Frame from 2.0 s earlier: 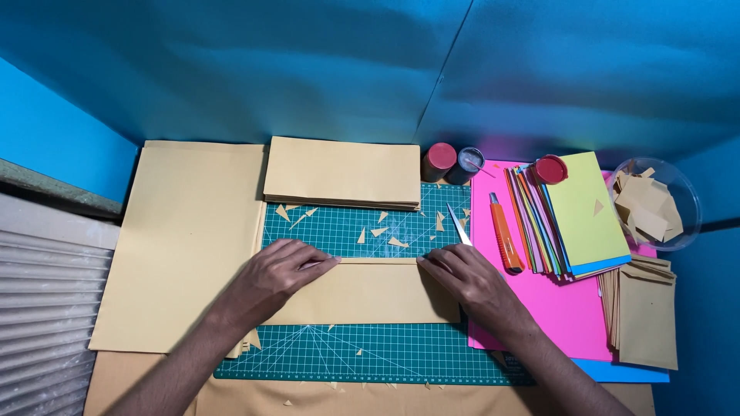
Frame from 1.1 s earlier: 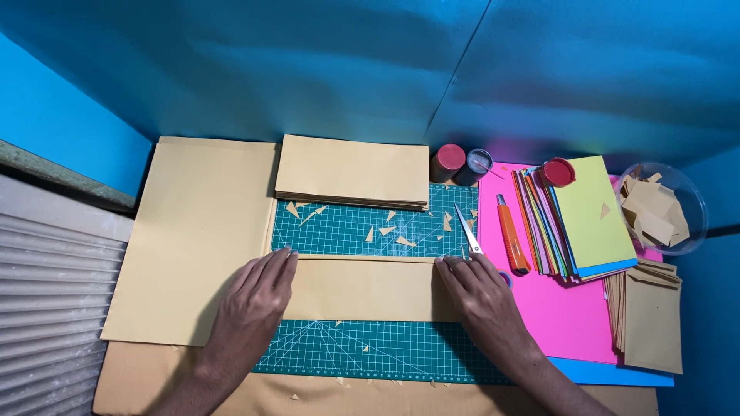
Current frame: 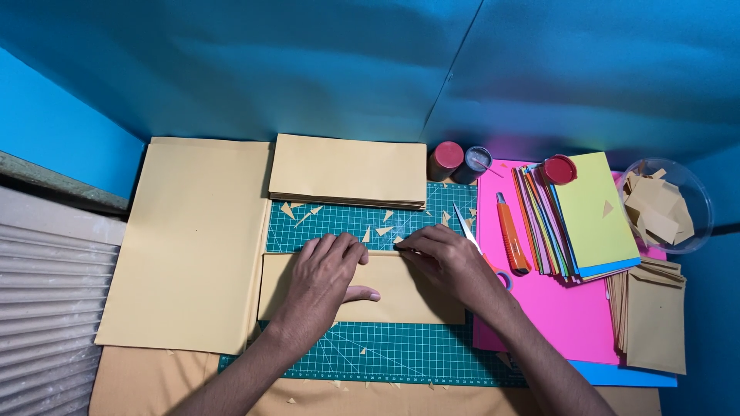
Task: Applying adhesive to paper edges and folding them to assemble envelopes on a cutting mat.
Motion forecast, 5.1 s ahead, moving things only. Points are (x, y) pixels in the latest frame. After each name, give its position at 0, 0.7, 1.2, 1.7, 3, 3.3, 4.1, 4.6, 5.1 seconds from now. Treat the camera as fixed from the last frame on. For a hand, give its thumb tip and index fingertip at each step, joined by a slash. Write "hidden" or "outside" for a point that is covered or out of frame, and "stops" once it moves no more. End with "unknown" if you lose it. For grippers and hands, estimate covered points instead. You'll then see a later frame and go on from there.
folded tan paper envelope: (363, 288) (363, 292) (365, 289) (365, 295) (364, 297) (363, 284) (358, 267) (362, 199) (360, 199)
left hand: (383, 295)/(356, 259) (377, 296)/(366, 270) (361, 276)/(362, 257) (360, 273)/(357, 262) (308, 278)/(302, 276) (309, 253)/(312, 245) (295, 229)/(291, 206) (286, 190)/(267, 167) (383, 234)/(372, 231)
right hand: (408, 258)/(398, 243) (401, 279)/(400, 259) (411, 266)/(402, 258) (406, 267)/(400, 256) (412, 269)/(405, 262) (413, 273)/(408, 259) (433, 270)/(429, 253) (438, 257)/(435, 247) (411, 253)/(405, 240)

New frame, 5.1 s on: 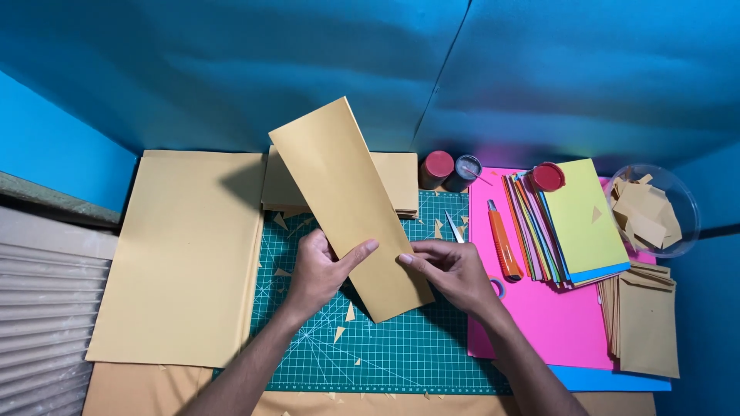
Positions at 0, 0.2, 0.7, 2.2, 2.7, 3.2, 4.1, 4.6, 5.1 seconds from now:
folded tan paper envelope: (351, 208) (355, 220) (355, 221) (359, 215) (359, 215) (354, 212) (347, 282) (352, 307) (373, 298)
left hand: (374, 243)/(364, 240) (377, 247)/(363, 245) (379, 250)/(360, 241) (378, 249)/(359, 225) (380, 252)/(357, 223) (379, 255)/(349, 216) (397, 297)/(401, 267) (372, 280)/(371, 281) (319, 270)/(323, 270)
right hand: (403, 261)/(397, 248) (402, 263)/(396, 252) (406, 266)/(399, 257) (410, 268)/(405, 258) (405, 270)/(405, 249) (400, 272)/(403, 254) (411, 295)/(402, 288) (411, 286)/(406, 283) (432, 275)/(428, 271)

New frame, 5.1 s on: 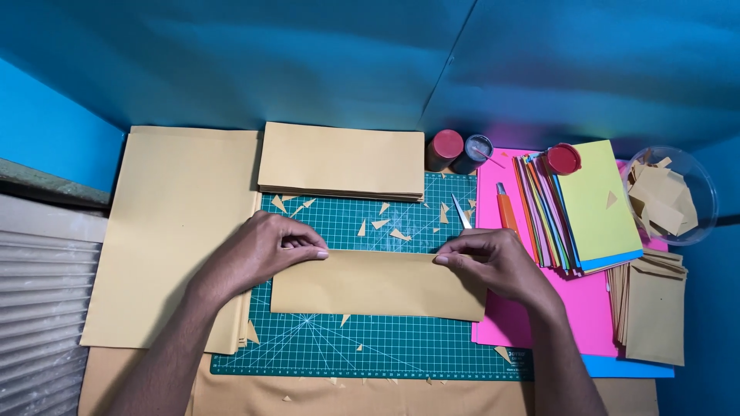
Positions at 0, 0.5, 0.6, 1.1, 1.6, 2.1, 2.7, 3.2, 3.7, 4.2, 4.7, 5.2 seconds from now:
folded tan paper envelope: (377, 283) (366, 277) (366, 275) (356, 272) stops
left hand: (320, 255)/(325, 254) (299, 248)/(307, 243) (296, 249)/(302, 245) (271, 248)/(285, 246) (273, 258)/(307, 240) (369, 288)/(376, 245) (364, 289)/(373, 246) (344, 291)/(346, 241) (290, 302)/(280, 234) (259, 303)/(266, 233) (386, 300)/(388, 248) (357, 298)/(356, 246)
right hand: (439, 261)/(434, 256) (444, 257)/(441, 251) (444, 257)/(442, 250) (447, 248)/(442, 241) (452, 256)/(441, 244) (451, 262)/(444, 237) (369, 287)/(377, 239) (406, 284)/(426, 239) (403, 287)/(425, 241) (403, 288)/(425, 241) (402, 287)/(425, 240) (389, 297)/(373, 245)

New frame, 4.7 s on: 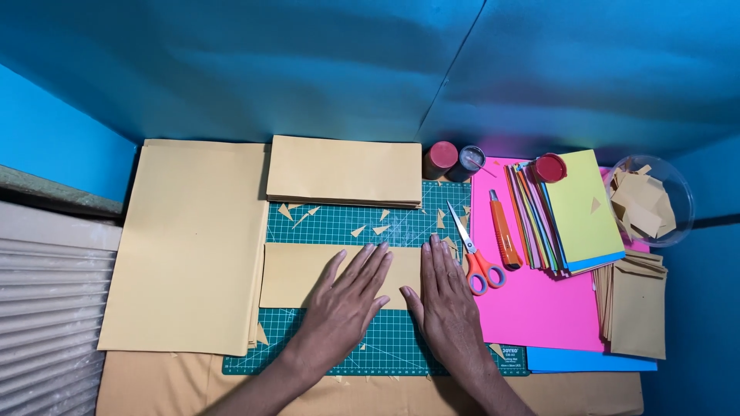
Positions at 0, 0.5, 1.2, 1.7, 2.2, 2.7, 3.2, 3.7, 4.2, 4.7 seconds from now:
left hand: (388, 302)/(390, 253) (360, 301)/(360, 252) (360, 301)/(359, 252) (298, 304)/(293, 242) (269, 303)/(272, 241) (417, 306)/(418, 253) (300, 301)/(292, 239) (302, 303)/(309, 232) (388, 308)/(387, 249) (286, 302)/(271, 238)
right hand: (403, 290)/(424, 245) (391, 299)/(376, 250) (416, 305)/(436, 254) (425, 310)/(437, 255) (437, 311)/(438, 255) stops

